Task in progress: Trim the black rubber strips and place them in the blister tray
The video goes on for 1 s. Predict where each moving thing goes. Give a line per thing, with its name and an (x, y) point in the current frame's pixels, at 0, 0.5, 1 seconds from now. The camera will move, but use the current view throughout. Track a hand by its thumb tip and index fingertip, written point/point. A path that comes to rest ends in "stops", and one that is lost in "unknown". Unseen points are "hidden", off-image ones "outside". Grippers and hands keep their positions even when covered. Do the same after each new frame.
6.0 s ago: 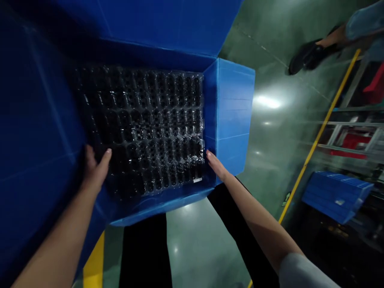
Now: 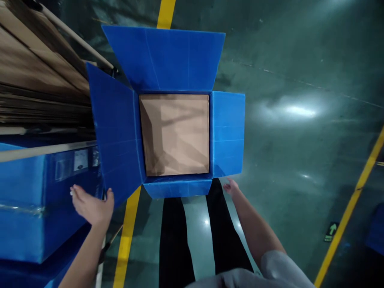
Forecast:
right hand: (226, 177)/(225, 179) (210, 183)/(210, 183) (231, 179)/(225, 179)

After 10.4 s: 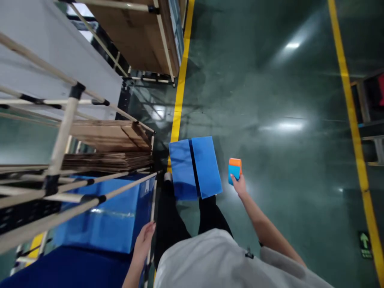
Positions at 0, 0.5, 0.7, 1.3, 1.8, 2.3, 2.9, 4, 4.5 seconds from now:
blue plastic box: (195, 168) (192, 162) (192, 160) (191, 155) (193, 147) stops
orange and blue tape dispenser: hidden (199, 149) (200, 149) (193, 151) stops
left hand: (158, 224)/(156, 221) (188, 153)/(186, 144) (189, 153)/(191, 145) (190, 148)/(192, 144) (193, 146)/(194, 148) (192, 149)/(193, 149) (192, 149)/(191, 150) (191, 149)/(190, 150) (192, 145)/(192, 147)

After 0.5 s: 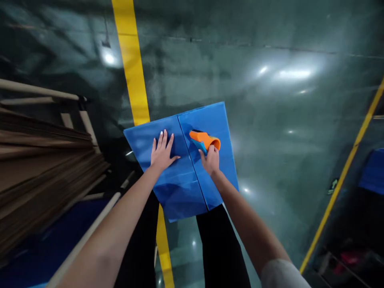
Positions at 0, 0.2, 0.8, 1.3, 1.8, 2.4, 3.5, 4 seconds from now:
blue plastic box: (187, 162) (186, 157) (186, 152) (189, 140) stops
orange and blue tape dispenser: (205, 142) (204, 140) (192, 149) (192, 151) (190, 155) (189, 157) (189, 156) (192, 151)
left hand: (179, 155)/(172, 134) (182, 152)/(182, 134) (182, 141)/(186, 129) (191, 142)/(192, 142) (190, 148)/(190, 146) (189, 150)/(187, 147) (187, 149)/(186, 153) (189, 140)/(189, 144)
right hand: (200, 150)/(206, 151) (198, 147)/(204, 148) (189, 154)/(191, 149) (188, 162)/(192, 152) (186, 169)/(189, 156) (187, 168)/(188, 157) (187, 167)/(188, 157) (187, 164)/(189, 154)

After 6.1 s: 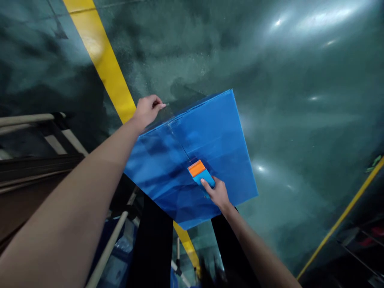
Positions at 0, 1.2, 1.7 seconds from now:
blue plastic box: (191, 158) (194, 157) (210, 166)
orange and blue tape dispenser: (201, 175) (202, 173) (230, 217)
left hand: (165, 106)/(162, 107) (174, 103)/(169, 107) (195, 120)/(172, 120)
right hand: (202, 179)/(207, 186) (202, 177)/(206, 183) (233, 223)/(232, 217)

